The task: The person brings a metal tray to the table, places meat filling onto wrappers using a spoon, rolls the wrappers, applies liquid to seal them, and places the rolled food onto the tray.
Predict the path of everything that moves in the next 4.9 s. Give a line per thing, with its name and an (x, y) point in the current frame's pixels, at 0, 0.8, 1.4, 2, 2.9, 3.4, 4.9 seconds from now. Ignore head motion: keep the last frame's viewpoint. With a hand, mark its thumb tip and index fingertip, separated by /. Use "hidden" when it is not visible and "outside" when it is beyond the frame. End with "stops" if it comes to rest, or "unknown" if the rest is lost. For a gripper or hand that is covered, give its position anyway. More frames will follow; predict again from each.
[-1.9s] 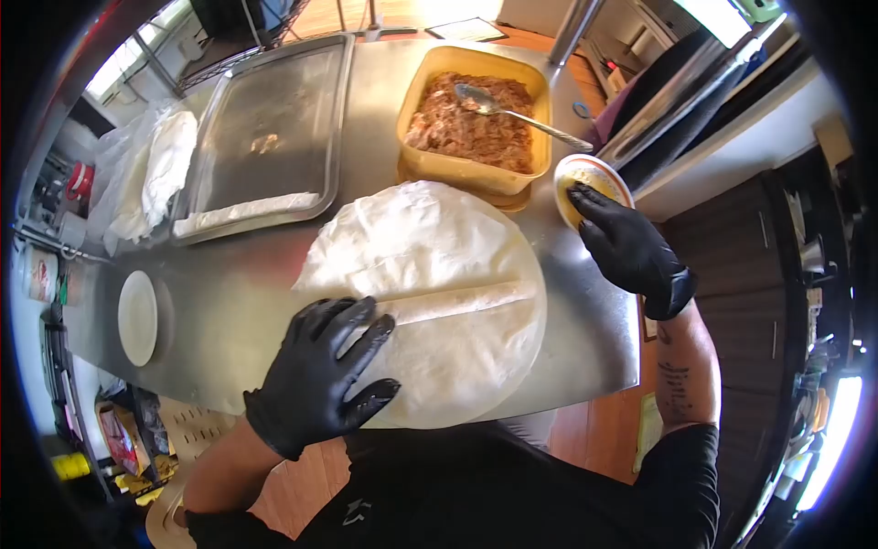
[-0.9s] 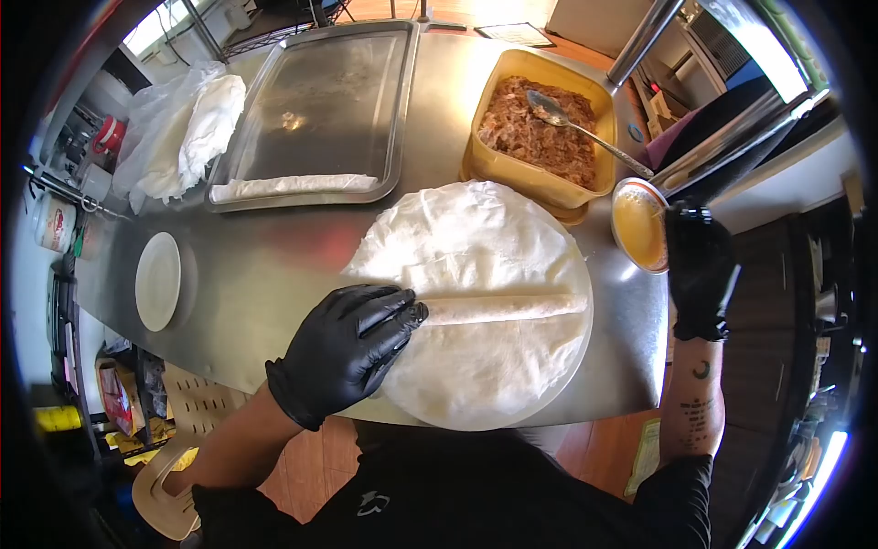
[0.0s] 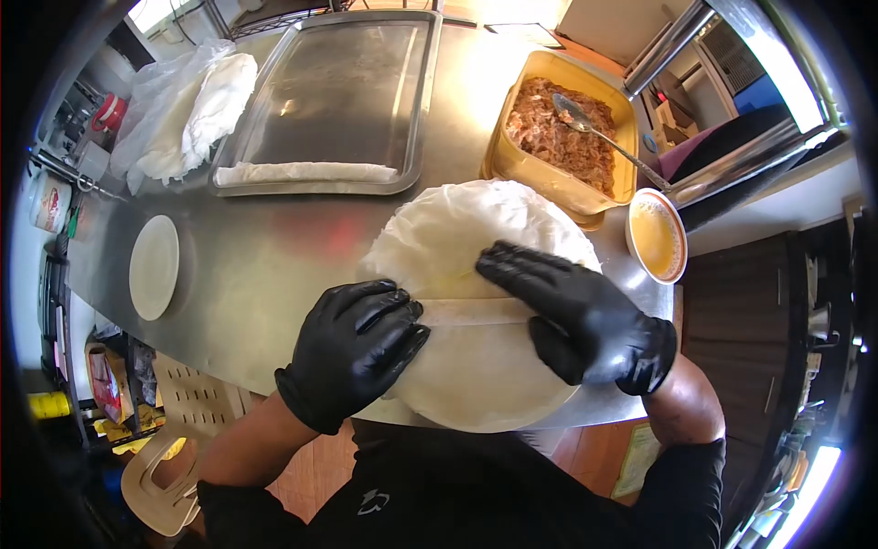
long white spring roll: (464, 312) (438, 314) (491, 309) (503, 310) (494, 309) (482, 308) (497, 307)
left hand: (411, 336)/(414, 313) (415, 334)/(415, 311) (412, 336)/(417, 308) (428, 335)/(441, 303) (421, 335)/(440, 303) (418, 338)/(435, 304) (474, 333)/(487, 287)
right hand: (543, 324)/(489, 260) (465, 351)/(444, 267) (669, 260)/(658, 210) (761, 250)/(751, 199) (599, 288)/(565, 245) (535, 301)/(499, 232) (517, 314)/(515, 290)

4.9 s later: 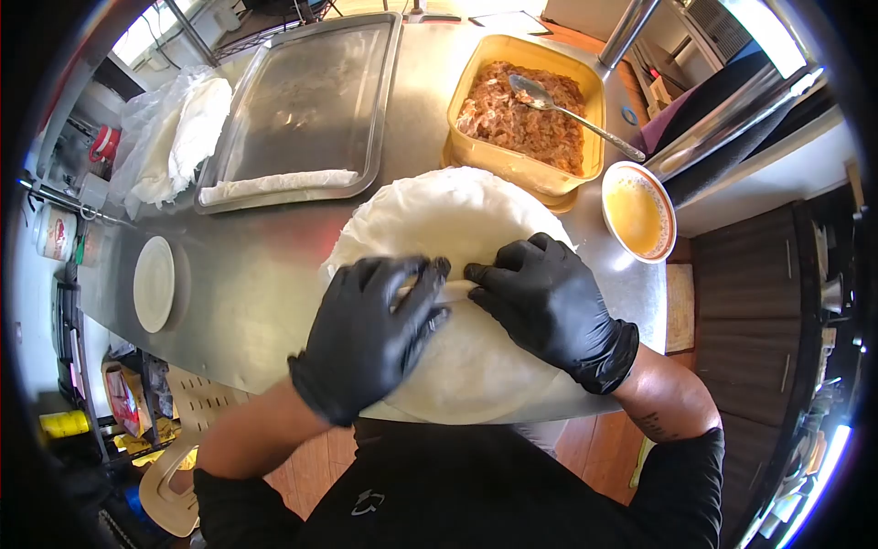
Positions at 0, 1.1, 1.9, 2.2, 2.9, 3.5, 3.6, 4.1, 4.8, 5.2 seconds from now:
long white spring roll: (457, 290) (458, 265) (449, 251) (452, 253) (446, 233) (456, 253) (453, 289) (462, 292) (422, 246) (269, 162)
left hand: (435, 317)/(441, 269) (484, 387)/(433, 256) (481, 346)/(426, 217) (431, 287)/(442, 245) (430, 252)/(434, 212) (422, 265)/(433, 231) (423, 303)/(437, 266) (413, 364)/(435, 317) (390, 262)/(416, 213) (244, 162)/(259, 141)
right hand: (482, 297)/(476, 272) (472, 314)/(482, 230) (467, 281)/(458, 223) (472, 261)/(458, 225) (471, 243)/(459, 216) (487, 260)/(472, 233) (488, 298)/(474, 269) (526, 329)/(499, 286) (470, 261)/(444, 221) (290, 159)/(288, 148)

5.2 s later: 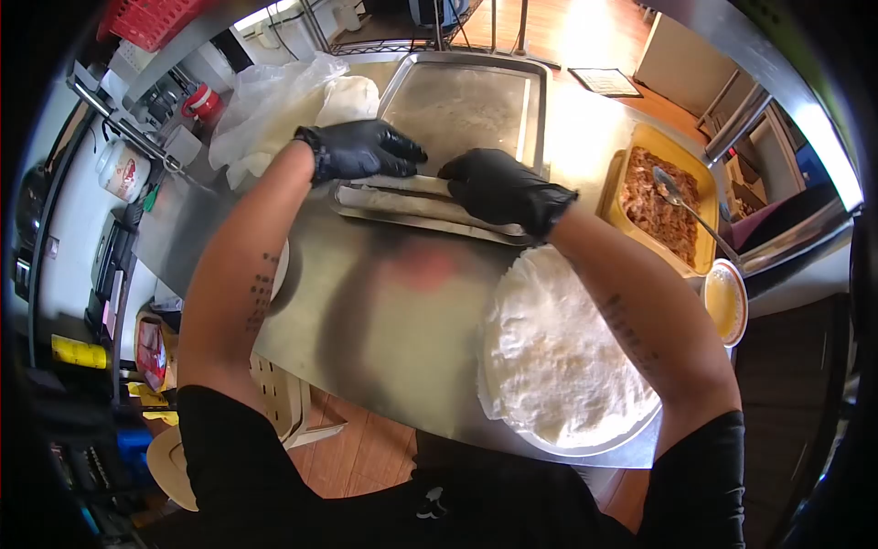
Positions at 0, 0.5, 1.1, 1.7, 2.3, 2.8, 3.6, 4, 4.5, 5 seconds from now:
thin round white wrapper: (573, 346) (573, 346) (573, 346) (573, 346) (573, 335) (572, 335) (573, 328) (577, 324) (582, 310) (585, 305)
left hand: (404, 177)/(416, 160) (407, 187)/(407, 175) (383, 157)/(401, 120) (550, 299)/(570, 256) (555, 440)/(575, 414) (558, 431)/(574, 407) (565, 425)/(571, 413) (565, 408)/(577, 394) (571, 382)/(571, 375) (575, 380)/(577, 373)
right hand: (452, 189)/(445, 177) (491, 197)/(476, 188) (637, 204)/(632, 179) (700, 385)/(704, 370) (615, 439)/(617, 411) (595, 437)/(601, 417) (601, 430)/(599, 416) (611, 409)/(609, 398) (615, 409)/(614, 380) (612, 404)/(630, 346)

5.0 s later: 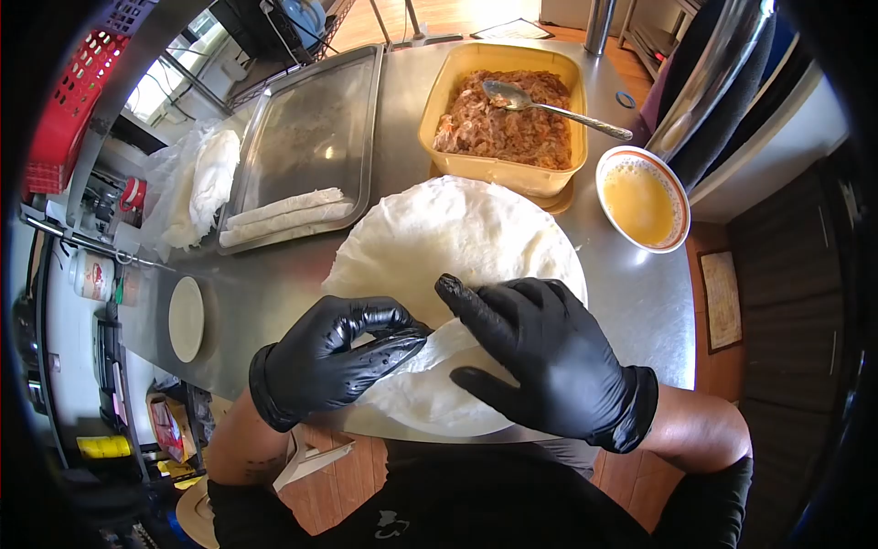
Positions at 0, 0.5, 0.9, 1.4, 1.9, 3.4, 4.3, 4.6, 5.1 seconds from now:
thin round white wrapper: (453, 261) (446, 258) (444, 253) (440, 257) (445, 290) (448, 289) (425, 267) (447, 286) (440, 299)
left hand: (412, 349)/(421, 340) (391, 335)/(404, 315) (384, 321)/(399, 309) (390, 335)/(393, 312) (399, 386)/(412, 358) (392, 403)/(411, 374) (376, 382)/(392, 351) (409, 392)/(414, 367) (422, 402)/(422, 382)
right hand: (468, 370)/(446, 294) (487, 345)/(454, 283) (440, 338)/(430, 308) (449, 346)/(439, 277) (549, 350)/(535, 326) (551, 367)/(533, 349) (537, 347)/(520, 330) (533, 374)/(522, 352) (567, 115)/(577, 91)

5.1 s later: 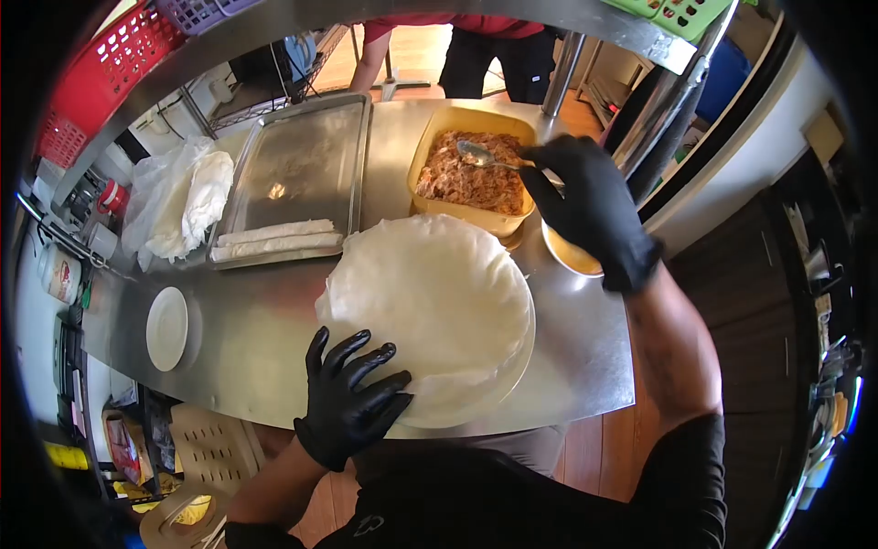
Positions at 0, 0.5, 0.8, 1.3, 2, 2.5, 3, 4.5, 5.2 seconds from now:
metal spoon: (509, 165) (521, 126) (512, 140) (522, 160) (537, 191) (513, 136) hidden (451, 177) (490, 202)
left hand: (403, 402)/(405, 382) (430, 255)/(419, 190) (460, 213)/(434, 169) (458, 221)/(435, 185) (464, 217)/(432, 175) (468, 211)/(440, 177) (470, 217)/(436, 180) (447, 211)/(436, 157) (456, 220)/(435, 175)
right hand: (523, 175)/(531, 157) (526, 129)/(527, 131) (517, 159)/(519, 160) (523, 151)/(523, 148) (557, 194)/(559, 191) (521, 136)/(522, 137) (546, 150)/(547, 146) (481, 192)/(476, 188) (529, 218)/(512, 203)

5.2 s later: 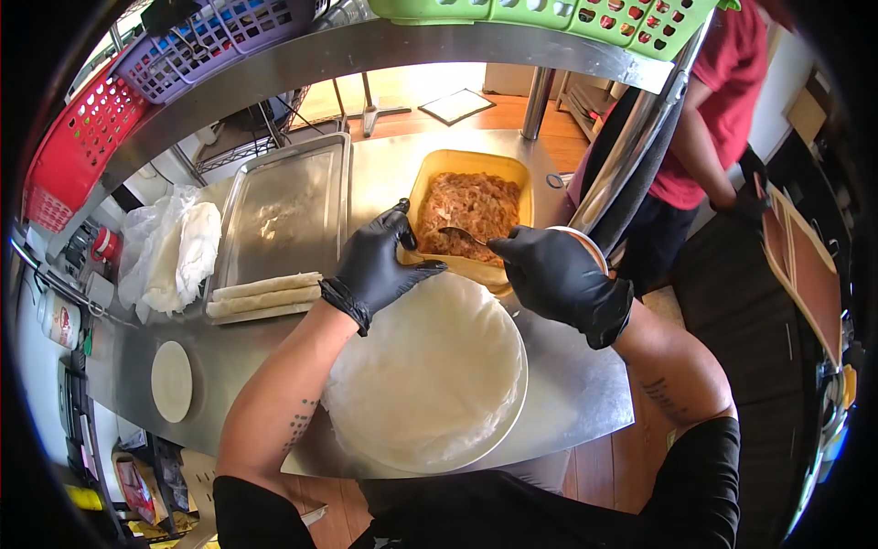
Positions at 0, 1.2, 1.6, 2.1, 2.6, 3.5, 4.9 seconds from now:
metal spoon: (476, 243) (483, 235) (492, 210) (458, 369) (468, 382) (485, 349) (513, 256)
left hand: (443, 268)/(418, 224) (440, 268)/(412, 195) (369, 255)/(325, 176) (410, 420)/(394, 359) (440, 383)/(434, 367) (427, 417)/(416, 343) (456, 262)/(433, 211)
right hand: (515, 260)/(496, 245) (504, 229)/(491, 236) (547, 216)/(524, 214) (507, 381)/(485, 364) (505, 398)/(485, 381) (530, 375)/(513, 357) (544, 287)/(534, 279)

